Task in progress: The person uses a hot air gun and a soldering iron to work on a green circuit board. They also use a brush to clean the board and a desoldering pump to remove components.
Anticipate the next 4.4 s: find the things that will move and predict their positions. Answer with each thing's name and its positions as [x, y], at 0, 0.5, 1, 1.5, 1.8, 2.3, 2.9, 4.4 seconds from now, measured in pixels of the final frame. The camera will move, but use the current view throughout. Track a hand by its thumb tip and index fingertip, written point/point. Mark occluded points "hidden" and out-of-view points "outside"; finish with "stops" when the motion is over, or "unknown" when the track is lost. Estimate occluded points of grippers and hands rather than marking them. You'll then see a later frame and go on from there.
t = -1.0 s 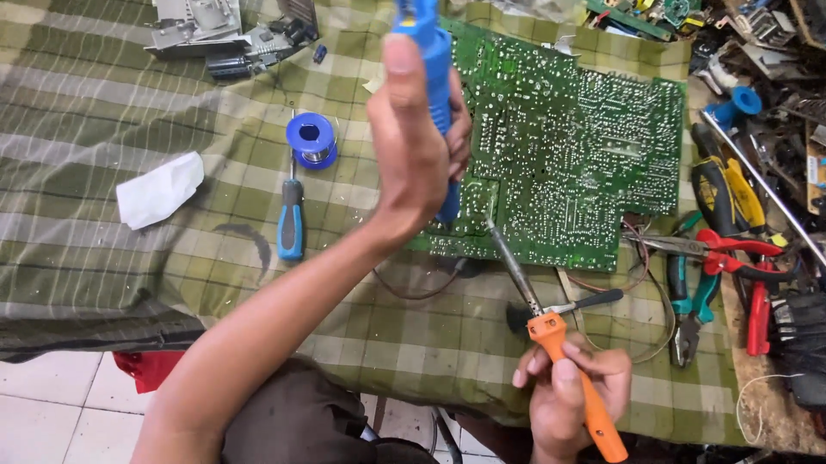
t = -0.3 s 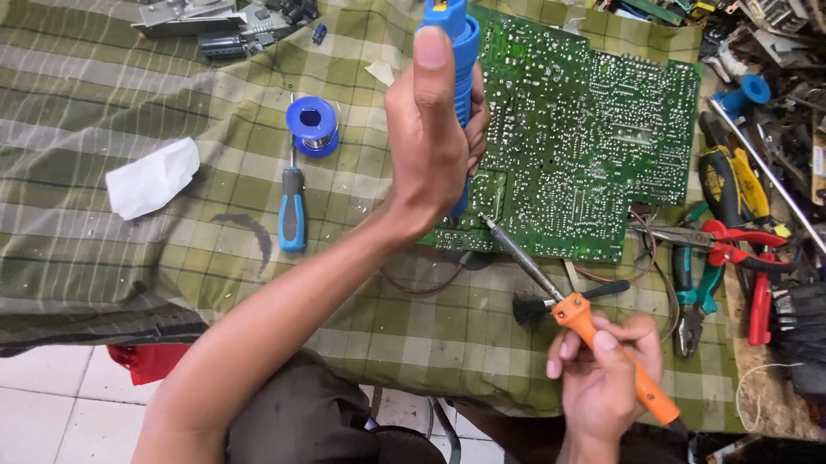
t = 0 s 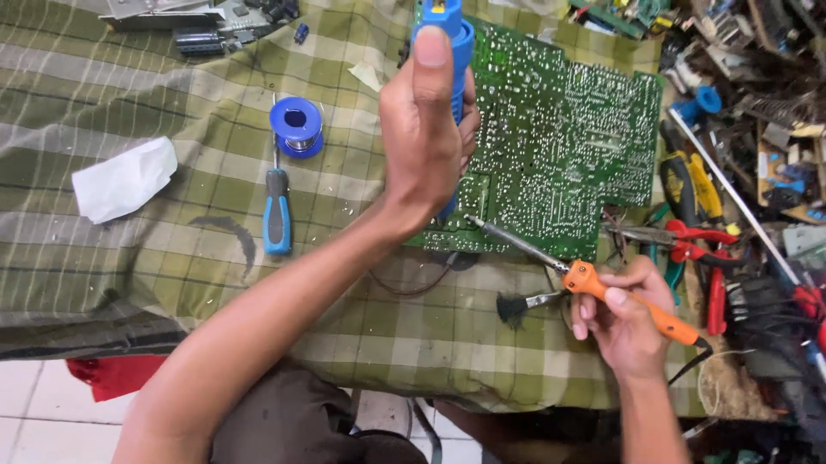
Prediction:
blue desoldering pump: [452, 77] [460, 74] [469, 77] [468, 84] [484, 84] [434, 98] [433, 106] [470, 61]
orange-handled soldering iron: [587, 280] [639, 227] [606, 234] [602, 242] [598, 249] [595, 247] [598, 245] [685, 226]
left hand: [433, 62]/[465, 104] [437, 64]/[475, 112] [445, 83]/[482, 125] [445, 75]/[479, 115] [468, 67]/[489, 110] [402, 80]/[450, 109] [386, 109]/[458, 118] [440, 65]/[481, 80]
right hand: [610, 296]/[614, 289] [670, 237]/[665, 228] [635, 241]/[633, 236] [628, 248]/[630, 244] [625, 258]/[633, 257] [622, 258]/[626, 250] [625, 257]/[627, 253] [715, 244]/[718, 235]

